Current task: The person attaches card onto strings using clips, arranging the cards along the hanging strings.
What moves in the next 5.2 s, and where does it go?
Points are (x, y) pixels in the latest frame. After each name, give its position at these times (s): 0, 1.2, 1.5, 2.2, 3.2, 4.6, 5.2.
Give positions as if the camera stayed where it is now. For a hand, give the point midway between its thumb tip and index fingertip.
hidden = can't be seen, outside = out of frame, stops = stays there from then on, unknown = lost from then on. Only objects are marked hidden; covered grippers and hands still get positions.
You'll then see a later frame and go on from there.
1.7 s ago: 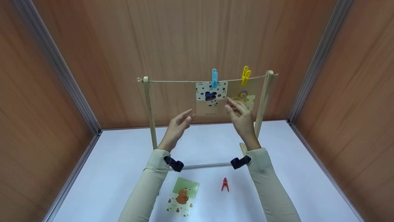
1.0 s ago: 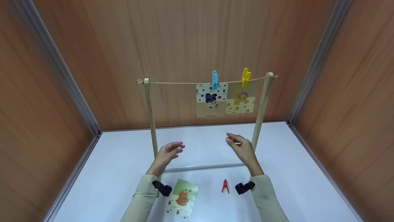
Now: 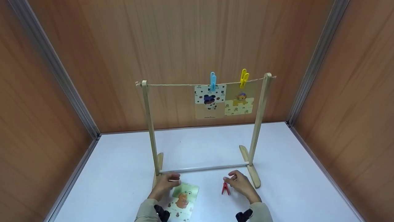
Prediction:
green bear card: (182, 201) (183, 201) (183, 201) (183, 202) (182, 201) (187, 199) (187, 192)
left hand: (177, 179) (178, 187) (177, 187) (176, 187) (175, 188) (180, 183) (178, 177)
right hand: (224, 177) (221, 189) (222, 189) (221, 190) (225, 186) (225, 182) (225, 179)

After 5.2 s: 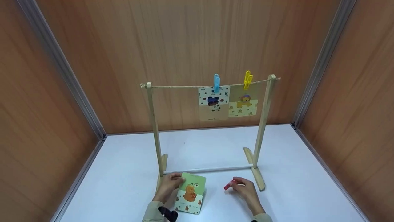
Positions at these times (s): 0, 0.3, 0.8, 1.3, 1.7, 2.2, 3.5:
green bear card: (190, 194) (191, 186) (187, 173) (185, 160) (184, 152) (182, 143) (182, 123)
red clothespin: (230, 185) (229, 182) (227, 175) (224, 167) (220, 161) (216, 149) (204, 114)
left hand: (182, 178) (181, 171) (175, 160) (171, 149) (169, 140) (167, 131) (165, 112)
right hand: (229, 181) (228, 177) (226, 170) (221, 163) (218, 156) (215, 144) (203, 109)

